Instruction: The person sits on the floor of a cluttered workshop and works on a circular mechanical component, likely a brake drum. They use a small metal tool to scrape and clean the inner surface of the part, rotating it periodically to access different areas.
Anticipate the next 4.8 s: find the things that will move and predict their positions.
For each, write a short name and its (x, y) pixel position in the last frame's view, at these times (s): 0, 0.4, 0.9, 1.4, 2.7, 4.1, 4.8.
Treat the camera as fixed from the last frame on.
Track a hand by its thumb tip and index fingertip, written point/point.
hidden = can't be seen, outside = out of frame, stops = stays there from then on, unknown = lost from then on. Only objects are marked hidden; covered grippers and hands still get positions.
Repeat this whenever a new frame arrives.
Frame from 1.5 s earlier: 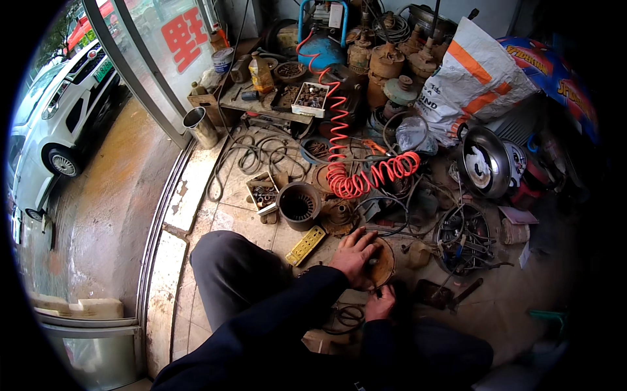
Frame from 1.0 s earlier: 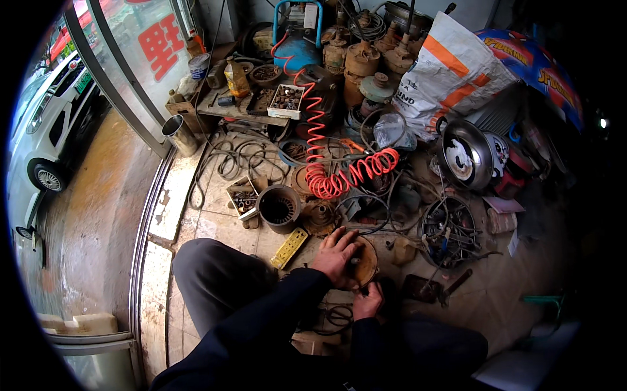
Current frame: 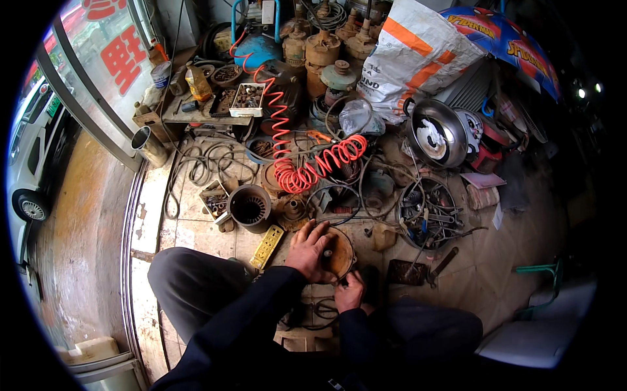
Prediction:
rusty pump motor with round flange and shaft: (332, 252) (332, 253) (330, 252) (331, 256) (333, 253) (319, 253) (320, 253)
left hand: (328, 276)/(331, 234) (329, 278)/(332, 235) (327, 276)/(330, 233) (326, 280)/(332, 235) (331, 278)/(332, 236) (306, 276)/(304, 270) (306, 270)/(305, 269)
right hand: (338, 280)/(340, 276) (337, 280)/(341, 277) (336, 282)/(340, 277) (337, 296)/(340, 296) (365, 278)/(367, 277) (318, 281)/(318, 264) (317, 284)/(316, 265)

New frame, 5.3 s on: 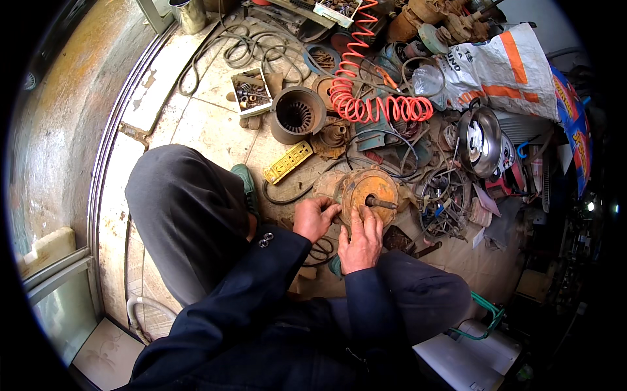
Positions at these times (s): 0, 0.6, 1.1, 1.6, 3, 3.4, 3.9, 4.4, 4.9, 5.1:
left hand: (336, 207)/(334, 207) (337, 209)/(334, 201) (335, 211)/(337, 203) (336, 210)/(334, 205) (331, 212)/(333, 206) (336, 213)/(335, 209) (337, 220)/(336, 212) (308, 194)/(303, 194) (299, 194)/(293, 190) (325, 169)/(323, 167)
right hand: (345, 229)/(355, 208) (344, 228)/(355, 208) (342, 228)/(353, 208) (343, 227)/(354, 208) (347, 228)/(355, 209) (347, 228)/(354, 209) (350, 233)/(357, 213) (350, 237)/(356, 217) (348, 239)/(353, 221) (347, 240)/(352, 224)

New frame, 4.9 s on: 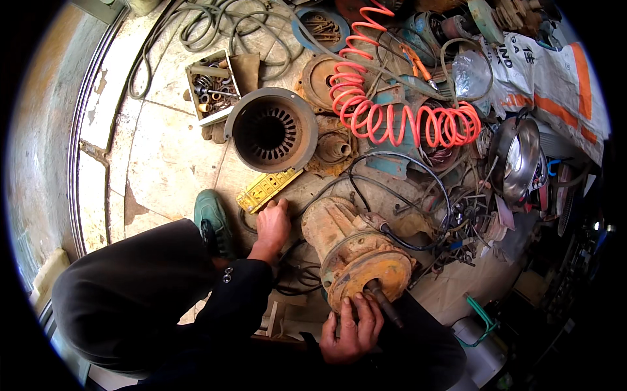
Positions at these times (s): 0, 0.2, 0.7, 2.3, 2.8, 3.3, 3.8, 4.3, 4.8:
rusty pump motor with round flange and shaft: (359, 260) (362, 263) (366, 267) stops
left hand: (289, 213)/(281, 208) (319, 201)/(316, 196) (355, 247)/(362, 237) (347, 232)/(356, 224) (346, 229)/(358, 223) (343, 224)/(358, 224) (333, 224)/(348, 221) (336, 224)/(345, 218) (331, 219)/(344, 213)
right hand: (336, 314)/(345, 300) (336, 314)/(344, 301) (334, 314)/(343, 301) (328, 303)/(339, 288) (328, 303)/(340, 288) (327, 303)/(339, 288) stops

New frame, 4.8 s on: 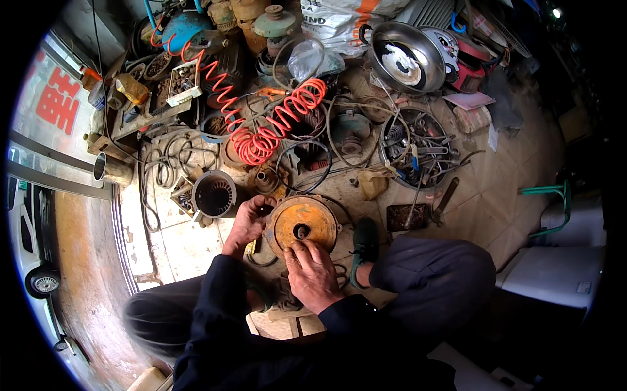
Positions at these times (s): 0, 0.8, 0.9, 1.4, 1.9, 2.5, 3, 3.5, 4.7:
left hand: (276, 217)/(278, 207) (285, 215)/(287, 204) (277, 220)/(283, 206) (291, 210)/(299, 199) (294, 212)/(300, 201) (288, 213)/(291, 203) (278, 213)/(284, 205) (298, 237)/(288, 198) (319, 249)/(303, 191)
right hand: (291, 268)/(289, 249) (302, 257)/(316, 203) (293, 259)/(295, 206) (312, 257)/(319, 201) (314, 255)/(321, 202) (304, 257)/(319, 204) (298, 258)/(312, 208) (349, 216)/(355, 202) (334, 240)/(333, 233)

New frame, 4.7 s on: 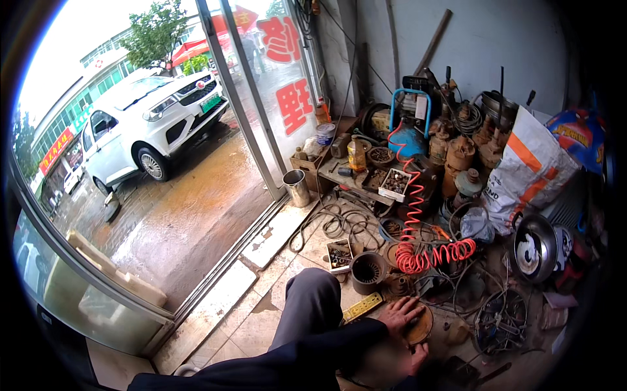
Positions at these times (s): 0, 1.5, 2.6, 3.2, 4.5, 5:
left hand: (400, 344)/(424, 303) (392, 348)/(418, 305) (392, 348)/(418, 306) (395, 347)/(420, 307) (396, 347)/(420, 306) (377, 334)/(376, 329)
right hand: (408, 349)/(411, 344) (422, 324)/(424, 315) (422, 323)/(425, 318) (422, 322)/(425, 318) (424, 324)/(425, 317) (434, 319)/(448, 313)

